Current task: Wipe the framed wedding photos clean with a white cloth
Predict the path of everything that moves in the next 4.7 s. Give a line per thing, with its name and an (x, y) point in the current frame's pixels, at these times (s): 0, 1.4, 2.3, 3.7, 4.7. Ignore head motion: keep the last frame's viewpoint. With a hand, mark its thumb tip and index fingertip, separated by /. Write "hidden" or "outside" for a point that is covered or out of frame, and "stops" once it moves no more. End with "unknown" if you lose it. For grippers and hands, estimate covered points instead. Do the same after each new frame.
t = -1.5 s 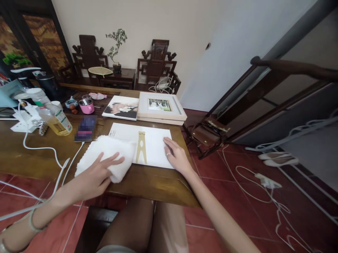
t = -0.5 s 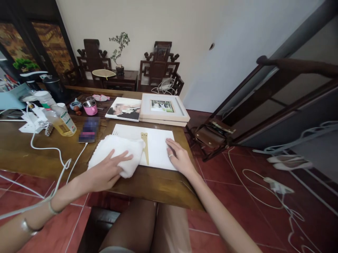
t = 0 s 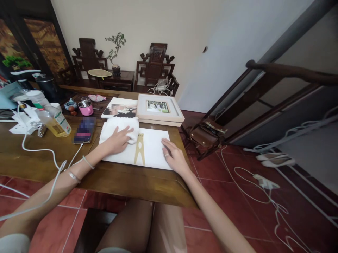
white cloth: (120, 131) (137, 143) (143, 140) (142, 130) (142, 151)
left hand: (126, 143)/(130, 144) (144, 160)/(150, 160) (152, 158)/(155, 158) (150, 139)/(152, 142) (152, 170)/(154, 168)

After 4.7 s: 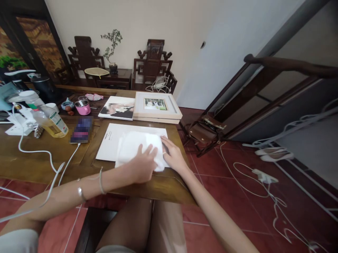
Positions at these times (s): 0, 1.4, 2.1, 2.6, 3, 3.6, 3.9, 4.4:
white cloth: (140, 150) (117, 135) (113, 150) (109, 125) (102, 157) (113, 126) (113, 145) (116, 132)
left hand: (149, 168)/(152, 166) (123, 146)/(126, 149) (111, 167)/(119, 173) (114, 134)/(114, 140) (100, 175)/(108, 182) (117, 135)/(120, 140) (114, 162)/(121, 166) (122, 143)/(124, 148)

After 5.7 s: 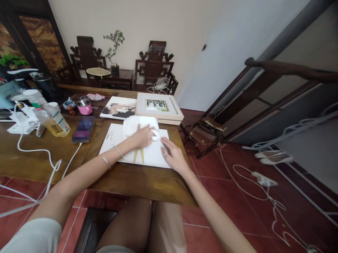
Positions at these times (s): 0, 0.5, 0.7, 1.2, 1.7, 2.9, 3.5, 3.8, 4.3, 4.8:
white cloth: (140, 128) (139, 162) (141, 144) (149, 170) (148, 132) (143, 131) (140, 155) (137, 129) (114, 141) (119, 136)
left hand: (149, 139)/(152, 140) (151, 182)/(152, 179) (151, 163)/(154, 161) (165, 195)/(165, 190) (159, 141)/(160, 143) (152, 144)/(155, 142) (151, 175)/(150, 173) (148, 138)/(149, 140) (122, 155)/(124, 158) (124, 148)/(126, 152)
right hand: (162, 148)/(158, 140) (164, 150)/(158, 139) (165, 145)/(161, 138) (170, 140)/(163, 138) (163, 147)/(157, 143) stops

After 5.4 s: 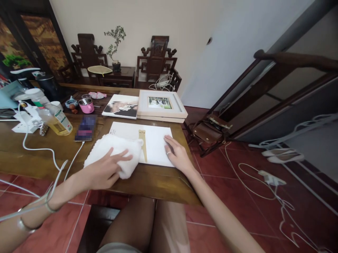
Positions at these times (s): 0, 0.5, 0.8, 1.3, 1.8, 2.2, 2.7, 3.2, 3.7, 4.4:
white cloth: (115, 154) (112, 126) (104, 153) (116, 129) (113, 156) (122, 129) (140, 140) (144, 132) (143, 157) (146, 170)
left hand: (114, 172)/(121, 178) (117, 135)/(117, 140) (104, 170)/(108, 177) (122, 140)/(123, 145) (119, 174)/(124, 178) (132, 136)/(133, 141) (151, 157)/(153, 157) (155, 145)/(158, 143) (156, 176)/(156, 175) (161, 196)/(160, 194)
right hand: (165, 146)/(162, 138) (165, 146)/(161, 138) (165, 146)/(161, 138) (165, 146)/(161, 138) (165, 146)/(161, 138) (165, 146)/(161, 138) (166, 146)/(161, 138) (165, 146)/(161, 138) (167, 147)/(161, 138) (171, 139)/(165, 137)

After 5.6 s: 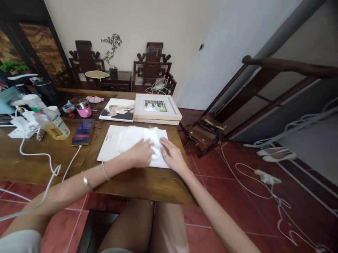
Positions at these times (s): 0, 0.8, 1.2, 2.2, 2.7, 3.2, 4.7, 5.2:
white cloth: (139, 141) (139, 139) (139, 140) (135, 129) (114, 145) (116, 134) (105, 156) (111, 132)
left hand: (150, 156)/(150, 156) (148, 156)/(150, 155) (148, 154)/(150, 153) (144, 137)/(144, 139) (119, 159)/(122, 163) (123, 146)/(124, 150) (106, 173)/(110, 181) (116, 141)/(116, 147)

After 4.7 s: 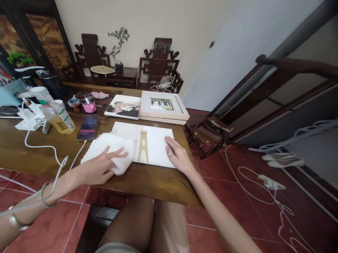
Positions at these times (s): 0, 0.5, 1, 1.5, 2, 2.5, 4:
white cloth: (110, 152) (116, 128) (113, 143) (121, 138) (121, 127) (143, 132) (154, 143)
left hand: (110, 169)/(114, 177) (121, 138)/(120, 144) (115, 158)/(117, 164) (125, 154)/(130, 157) (128, 131)/(126, 136) (152, 144)/(154, 146) (166, 161)/(166, 158)
right hand: (167, 147)/(163, 139) (167, 147)/(163, 139) (167, 147)/(163, 139) (167, 147)/(162, 139) (166, 147)/(162, 138) (166, 147)/(162, 138) (174, 141)/(169, 135)

